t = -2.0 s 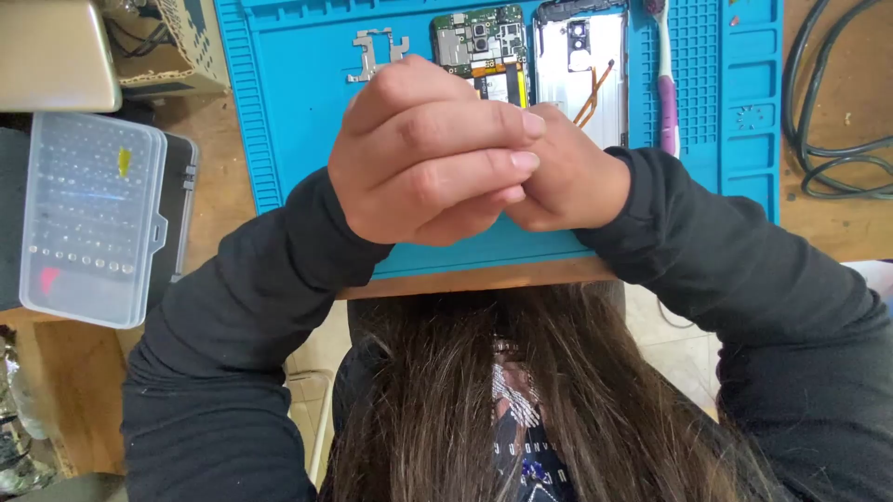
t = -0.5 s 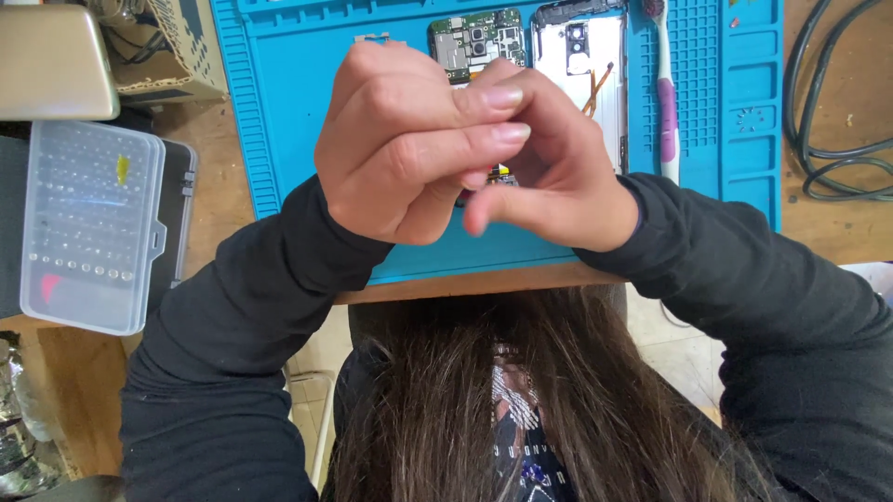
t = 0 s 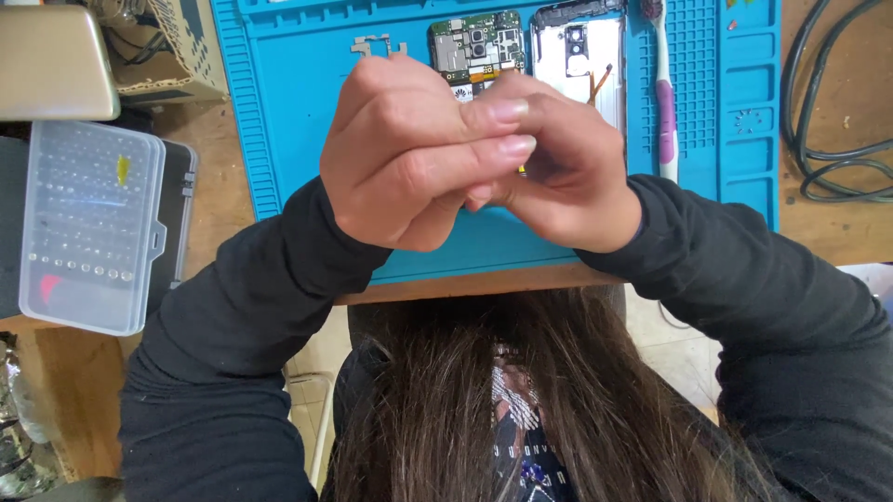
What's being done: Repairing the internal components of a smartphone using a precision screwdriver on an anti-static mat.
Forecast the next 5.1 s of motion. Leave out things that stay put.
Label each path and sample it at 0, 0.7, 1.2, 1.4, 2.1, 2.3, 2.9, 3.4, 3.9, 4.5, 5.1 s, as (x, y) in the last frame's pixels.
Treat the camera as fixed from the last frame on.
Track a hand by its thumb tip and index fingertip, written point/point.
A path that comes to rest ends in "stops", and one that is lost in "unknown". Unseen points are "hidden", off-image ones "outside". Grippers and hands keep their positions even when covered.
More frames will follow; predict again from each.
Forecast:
red and black precision screwdriver: hidden hidden (467, 159) (479, 118) (470, 110) (470, 108) (470, 105) (465, 121) (486, 110) (479, 127) (474, 126)
left hand: (482, 166)/(519, 145) (476, 176)/(526, 145) (465, 130)/(504, 105) (457, 119)/(502, 48) (442, 71)/(466, 15) (436, 89)/(465, 26) (435, 90)/(462, 29) (430, 103)/(473, 43) (487, 152)/(496, 59) (477, 169)/(508, 84) (479, 169)/(503, 82)
right hand: (467, 189)/(482, 125) (490, 154)/(491, 124) (453, 183)/(472, 162) (461, 171)/(468, 141) (453, 163)/(448, 143) (453, 162)/(445, 139) (453, 162)/(448, 142) (452, 175)/(441, 139) (463, 166)/(464, 171) (468, 181)/(463, 169) (466, 181)/(461, 172)

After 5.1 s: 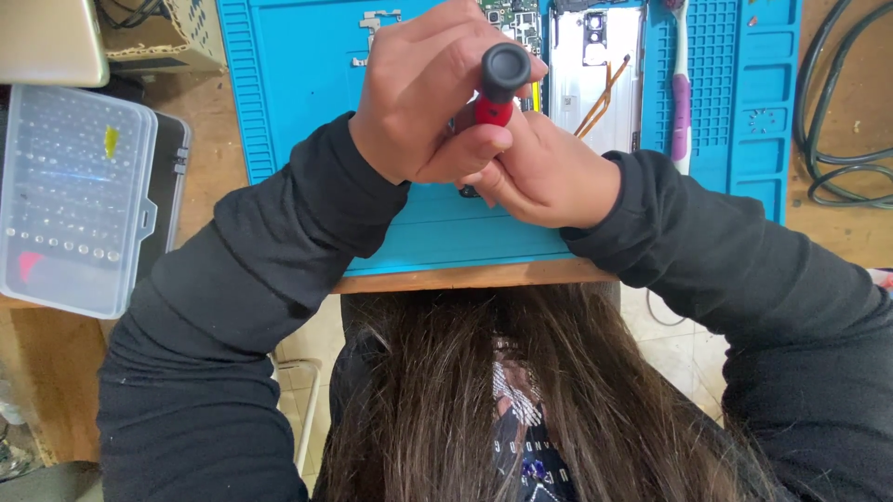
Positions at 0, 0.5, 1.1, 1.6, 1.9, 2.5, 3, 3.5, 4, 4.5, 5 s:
red and black precision screwdriver: (493, 112) (491, 117) (490, 113) (489, 108) (508, 106) (497, 125) (490, 136) (485, 142) (480, 151) stops
left hand: (501, 158)/(529, 66) (499, 165)/(527, 72) (499, 162)/(527, 70) (510, 121)/(507, 71) (521, 152)/(529, 110) (503, 124)/(516, 89) (500, 114)/(513, 83) (498, 121)/(516, 85) (492, 125)/(514, 83) (492, 127)/(515, 91) (501, 135)/(518, 94)
right hand: (479, 170)/(472, 160) (481, 172)/(474, 156) (479, 168)/(475, 159) (483, 172)/(469, 158) (485, 173)/(480, 143) (481, 173)/(474, 89) (483, 157)/(513, 104) (479, 165)/(502, 117) (487, 159)/(487, 127) (494, 168)/(473, 111) (476, 173)/(487, 139)

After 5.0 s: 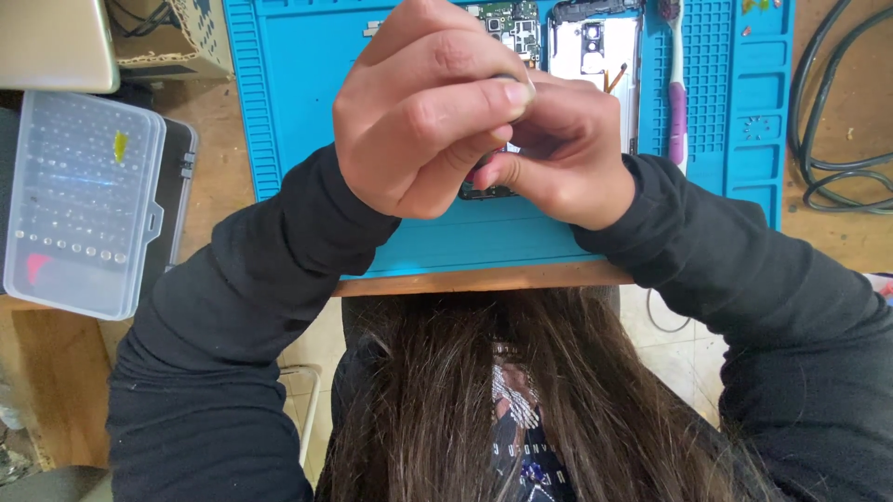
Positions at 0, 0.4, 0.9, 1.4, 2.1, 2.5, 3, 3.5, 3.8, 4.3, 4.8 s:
left hand: (500, 139)/(517, 100) (497, 139)/(520, 99) (491, 127)/(513, 98) (505, 140)/(518, 104) (493, 133)/(510, 98) (489, 123)/(510, 90) (486, 129)/(508, 95) stops
right hand: (477, 177)/(487, 144) (492, 166)/(484, 149) (492, 177)/(476, 88) (476, 174)/(487, 147) (473, 181)/(502, 120) (484, 156)/(482, 127) (492, 152)/(479, 129) (479, 173)/(477, 126) (486, 166)/(482, 144) (494, 145)/(480, 141) (486, 159)/(486, 144)

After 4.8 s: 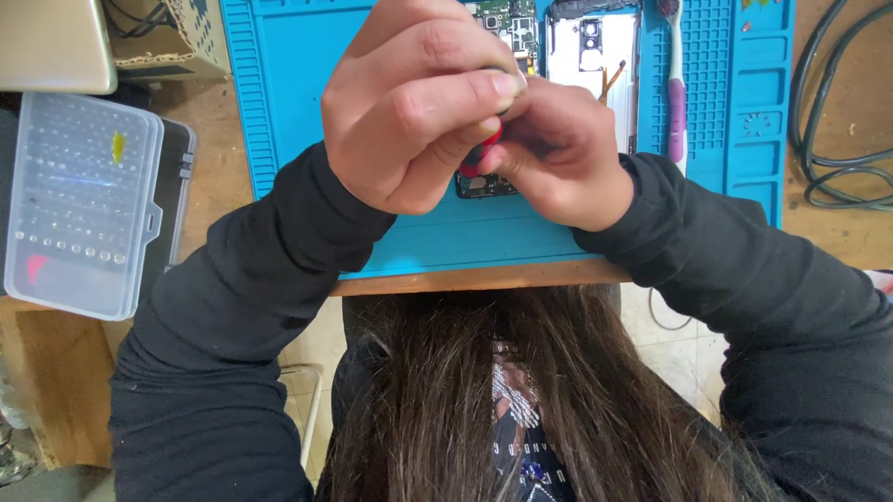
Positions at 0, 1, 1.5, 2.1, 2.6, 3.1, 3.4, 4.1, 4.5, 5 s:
red and black precision screwdriver: (484, 144) (497, 136) (488, 130) (488, 132) (609, 42) outside outside outside outside outside
left hand: (486, 128)/(508, 93) (490, 115)/(526, 73) (481, 98)/(523, 71) (484, 101)/(521, 72) (513, 63)/(542, 38) (561, 88)/(564, 77) (555, 82)/(547, 89) (550, 73)/(543, 81) (549, 60)/(545, 64) (529, 34)/(546, 54)
right hand: (484, 156)/(484, 142) (481, 181)/(481, 128) (476, 176)/(475, 131) (477, 179)/(476, 131) (586, 106)/(559, 53) outside outside outside outside outside

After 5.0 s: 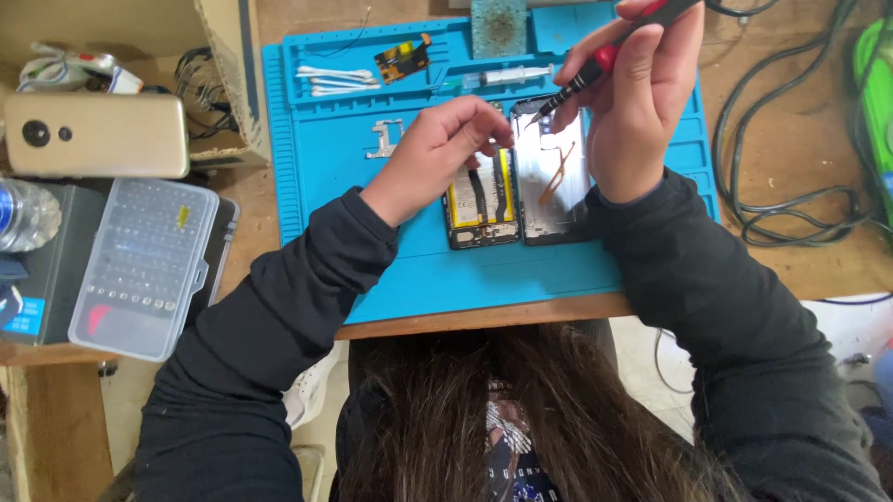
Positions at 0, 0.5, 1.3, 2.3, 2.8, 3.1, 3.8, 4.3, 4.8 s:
red and black precision screwdriver: (607, 57) (811, 90) (741, 110) (762, 52) (788, 48) (784, 61) (580, 114) (497, 131) (497, 154)
left hand: (493, 122)/(509, 135) (536, 154)/(532, 155) (683, 144)/(710, 158) (665, 164)/(705, 180) (708, 147)/(727, 150) (718, 182)/(744, 167) (514, 115)/(532, 91) (508, 158)/(492, 68) (505, 158)/(511, 108)
right hand: (647, 32)/(623, 20) (862, 60)/(838, 47) (754, 90)/(719, 72) (745, 71)/(728, 75) (775, 63)/(753, 70) (797, 54)/(762, 47) (510, 116)/(535, 96) (475, 201)/(480, 170) (486, 205)/(495, 184)

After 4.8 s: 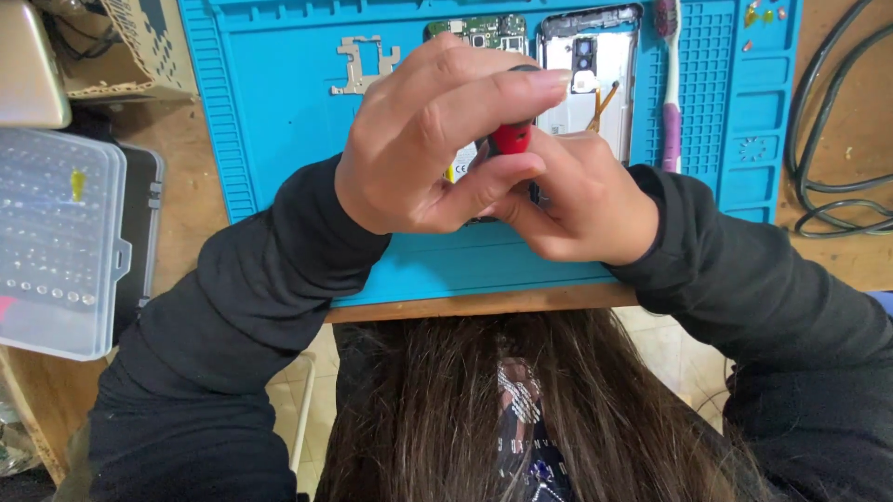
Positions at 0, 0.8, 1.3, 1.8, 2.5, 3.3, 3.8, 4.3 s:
red and black precision screwdriver: (512, 137) (506, 148) (504, 150) (527, 213) (529, 196) (515, 191) (525, 184) (543, 178)
left hand: (526, 165)/(545, 88) (520, 170)/(541, 96) (525, 167)/(541, 98) (585, 247)/(592, 200) (563, 199)/(573, 171) (542, 163)/(543, 163) (542, 151)/(542, 169) (561, 202)/(578, 162)
right hand: (490, 193)/(503, 162) (495, 187)/(494, 165) (492, 191)/(487, 172) (530, 256)/(562, 175) (537, 201)/(509, 162) (530, 183)/(511, 208) (560, 182)/(491, 146) (512, 213)/(508, 182)

